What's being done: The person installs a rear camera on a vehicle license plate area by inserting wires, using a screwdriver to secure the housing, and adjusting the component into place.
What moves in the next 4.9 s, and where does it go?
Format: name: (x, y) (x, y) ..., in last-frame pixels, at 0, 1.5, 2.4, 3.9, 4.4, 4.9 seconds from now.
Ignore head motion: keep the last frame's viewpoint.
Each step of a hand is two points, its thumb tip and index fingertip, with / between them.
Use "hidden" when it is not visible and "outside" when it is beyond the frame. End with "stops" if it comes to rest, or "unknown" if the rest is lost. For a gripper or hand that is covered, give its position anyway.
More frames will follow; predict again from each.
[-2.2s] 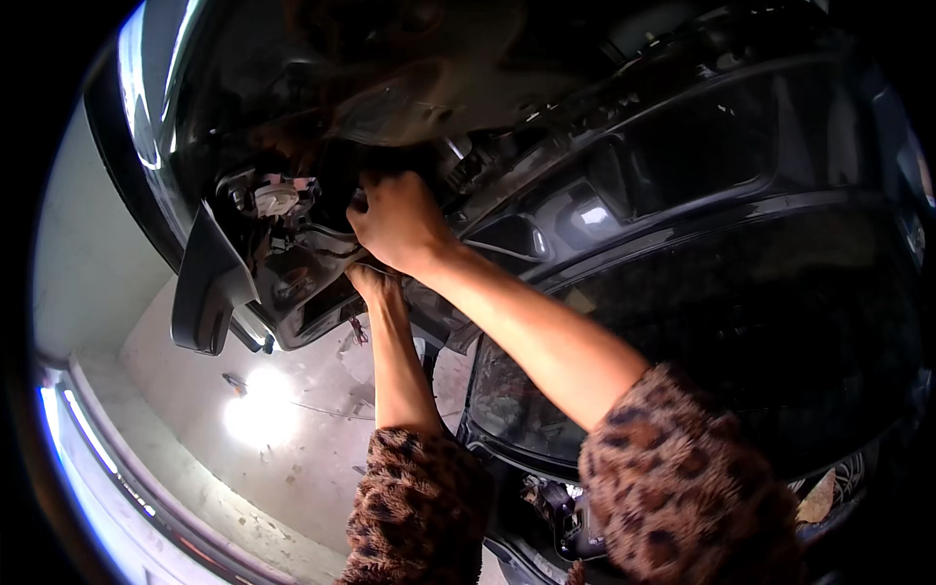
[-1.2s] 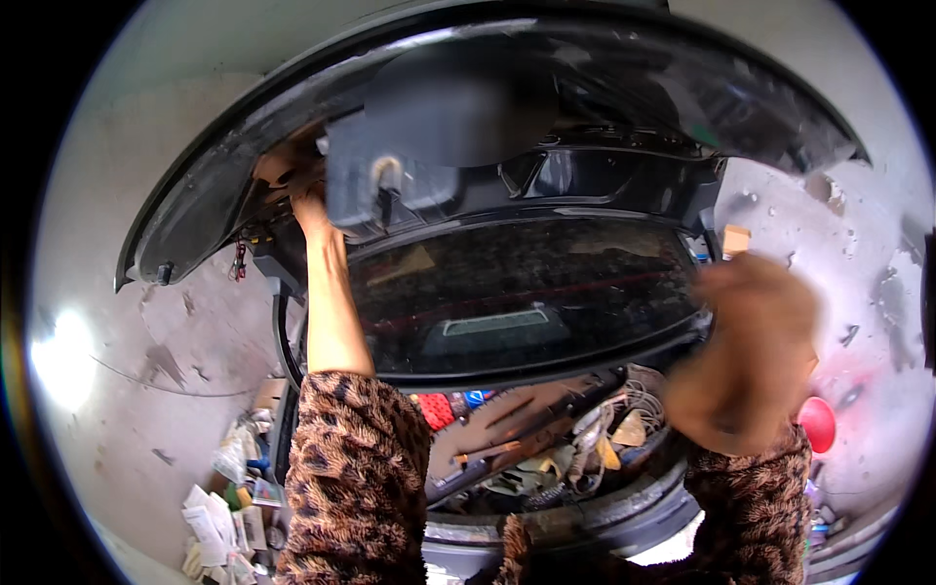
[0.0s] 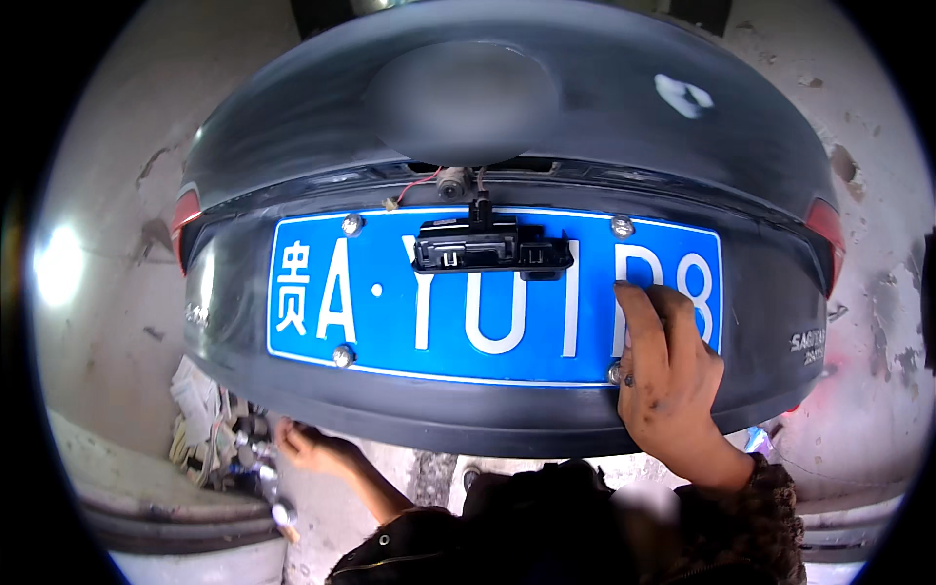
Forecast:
dark grey car trunk lid: (497, 205) (514, 171) (540, 165) stops
black plastic camera housing: (490, 249) (505, 212) (527, 256) (595, 226) (505, 218) (616, 231)
small wired rear camera: (453, 183) (522, 156) (569, 217) (614, 196) (625, 197) (638, 197)
left hand: (283, 423)/(285, 416) (527, 160)/(473, 160) (568, 240)/(544, 204) (657, 206)/(596, 145) (665, 41)/(628, 82) (556, 64)/(517, 74)
right hand: (641, 331)/(625, 283) (614, 333)/(614, 288) (637, 241)/(620, 198) (632, 148)/(625, 225) (634, 167)/(609, 217) (656, 147)/(633, 232)

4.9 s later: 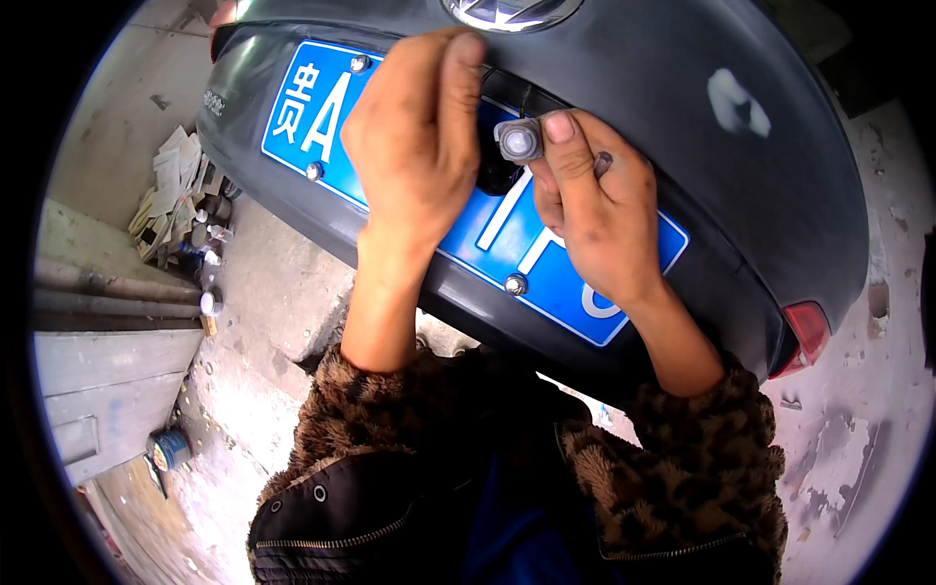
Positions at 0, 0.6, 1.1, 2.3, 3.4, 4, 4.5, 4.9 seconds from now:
black plastic camera housing: (494, 158) (469, 138) (460, 139) (460, 140) (453, 133) (461, 135) (470, 121) (471, 121)
small clear-handled screwdriver: (601, 164) (602, 164) (600, 166) (567, 191) (556, 208) (567, 188) (589, 176) (596, 179)
left hand: (476, 42)/(467, 43) (461, 120)/(460, 118) (520, 210)/(431, 87) (520, 195)/(433, 87) (509, 183)/(476, 98) (510, 182)/(483, 98) (519, 168)/(495, 73) (513, 168)/(490, 72)
right hand: (553, 111)/(535, 174) (552, 111)/(536, 171) (535, 135)/(531, 147) (521, 173)/(534, 160) (526, 185)/(525, 154) (526, 166)/(534, 152) (539, 142)/(538, 129) (545, 143)/(541, 129)

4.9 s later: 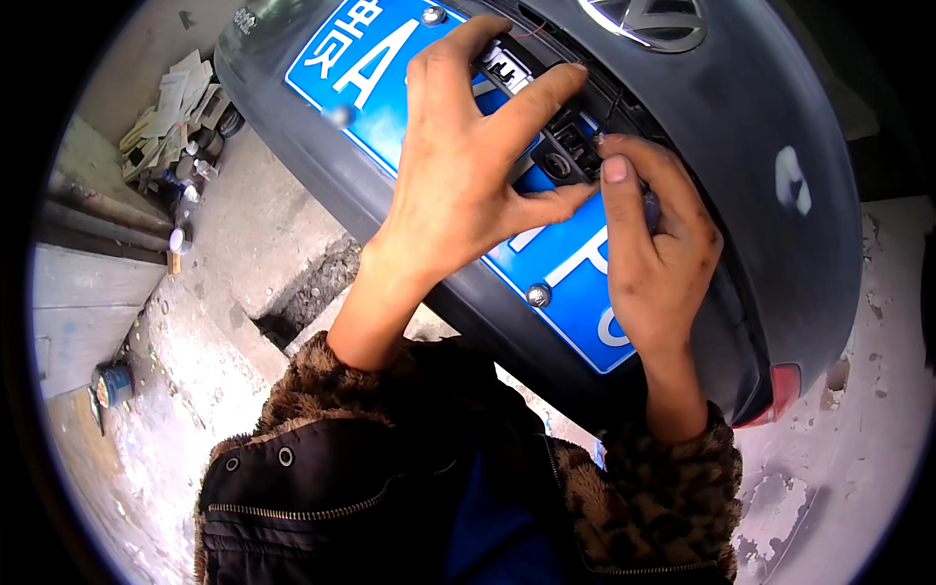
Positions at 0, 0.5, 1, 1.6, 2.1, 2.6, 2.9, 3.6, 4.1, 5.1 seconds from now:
black plastic camera housing: (538, 114) (557, 122) (543, 120) (541, 125) (543, 120) (563, 130) (564, 128) (549, 131) (523, 122) (483, 135)
small wired rear camera: (589, 146) (596, 166) (579, 169) (585, 172) (571, 173) (584, 179) (580, 178) (560, 180) (567, 176) (531, 173)
small clear-handled screwdriver: (649, 209) (661, 203) (640, 202) (644, 202) hidden hidden hidden hidden (630, 234) hidden
left hand: (560, 174)/(580, 72) (581, 194)/(594, 103) (571, 201)/(593, 114) (565, 202)/(587, 113) (550, 218)/(570, 87) (572, 215)/(597, 108) (567, 219)/(590, 105) (571, 214)/(589, 106) (560, 202)/(545, 104) (524, 188)/(505, 144)
right hand: (612, 160)/(608, 145) (610, 164)/(612, 168) (596, 169)/(599, 163) (602, 167)/(602, 168) (599, 167)/(594, 150) (600, 171)/(604, 149) (605, 167)/(604, 154) (598, 201)/(595, 175) (588, 195)/(597, 149) (552, 233)/(555, 191)

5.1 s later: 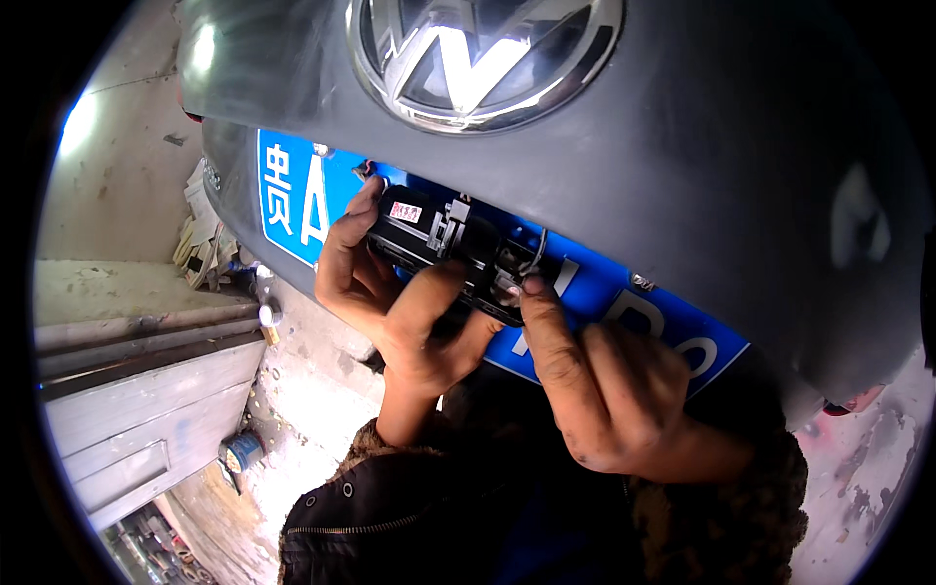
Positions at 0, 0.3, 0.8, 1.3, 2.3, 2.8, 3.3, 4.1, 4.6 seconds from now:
black plastic camera housing: (446, 249) (449, 259) (456, 266) (462, 277) (467, 242) (462, 236) (459, 245) (454, 254) (459, 271)
small wired rear camera: (512, 273) (514, 289) (518, 297) (522, 283) (530, 261) (524, 254) (528, 250) (538, 260) (517, 283)
left hand: (518, 277)/(469, 258) (500, 282)/(498, 283) (500, 286)/(509, 286) (513, 304)/(499, 256) (485, 268)/(486, 211) (510, 278)/(469, 204) (525, 281)/(472, 210) (350, 321)/(330, 300) (491, 295)/(503, 261)
right hand: (554, 331)/(542, 290) (528, 370)/(512, 312) (531, 362)/(519, 302) (528, 319)/(538, 266) (532, 291)/(561, 222) (521, 285)/(549, 213) (522, 288)/(542, 226) (530, 294)/(549, 243) (523, 313)/(531, 264)

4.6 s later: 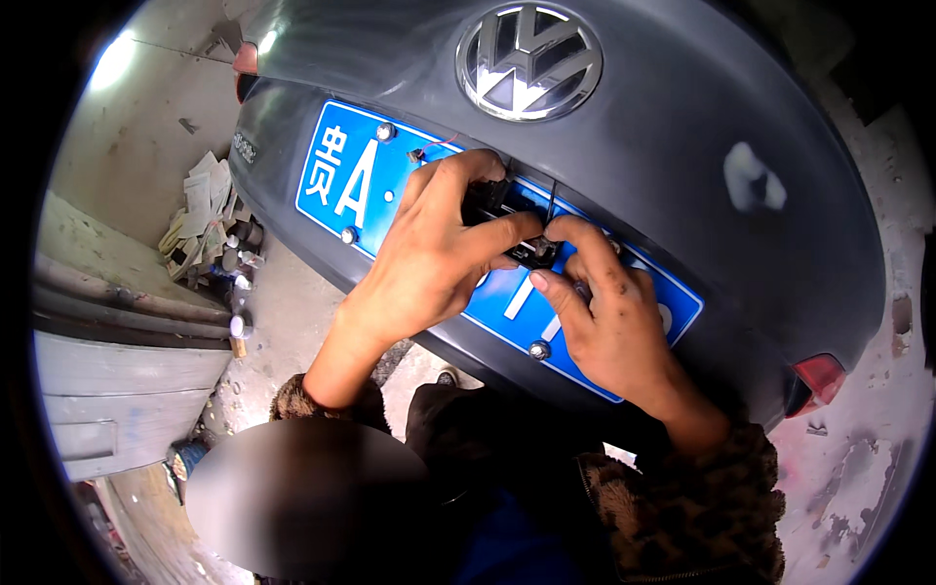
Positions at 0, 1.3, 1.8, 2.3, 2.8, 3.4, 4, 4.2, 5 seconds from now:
dark grey car trunk lid: (512, 183) (494, 176) (491, 158) (513, 118) (468, 123) (480, 121) stops
left hand: (512, 261)/(531, 225) (347, 316)/(333, 300) (455, 349)/(448, 341) (473, 285)/(474, 283) (471, 254)/(469, 251) (475, 256)/(472, 254) (482, 252)/(479, 251) (483, 250)/(480, 248) (430, 262)/(435, 263)
right hand: (539, 276)/(552, 233) (493, 352)/(477, 353) (599, 289)/(568, 288) (666, 280)/(643, 296) (610, 328)/(585, 305) (628, 337)/(601, 309) (615, 339)/(593, 296) (613, 350)/(589, 305) (612, 347)/(589, 311)

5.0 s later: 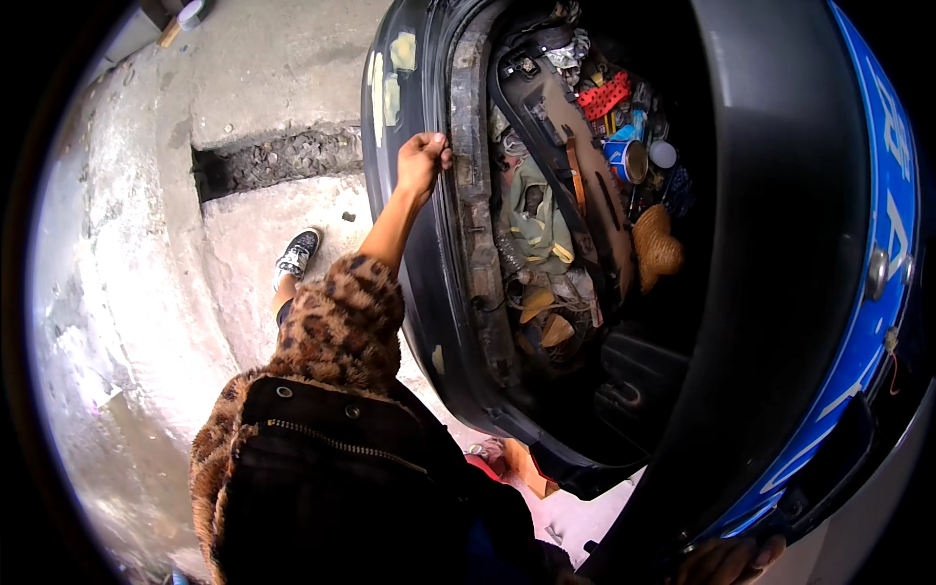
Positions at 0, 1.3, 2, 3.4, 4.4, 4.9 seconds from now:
dark grey car trunk lid: (856, 314) (796, 423) stops
small clear-handled screwdriver: hidden outside outside (736, 544) (711, 581) (699, 577)
tiny metal screw: (443, 152) (708, 565) outside (762, 518) (690, 558) (694, 558)
left hand: (441, 135)/(444, 141) (711, 569)/(726, 543) outside/(724, 564) (711, 506)/(705, 488) (701, 574)/(688, 555) (707, 562)/(690, 545)
right hand: outside/(754, 561) (753, 579)/(753, 576) outside (737, 559)/(746, 519) outside/(713, 577) (684, 583)/(713, 577)

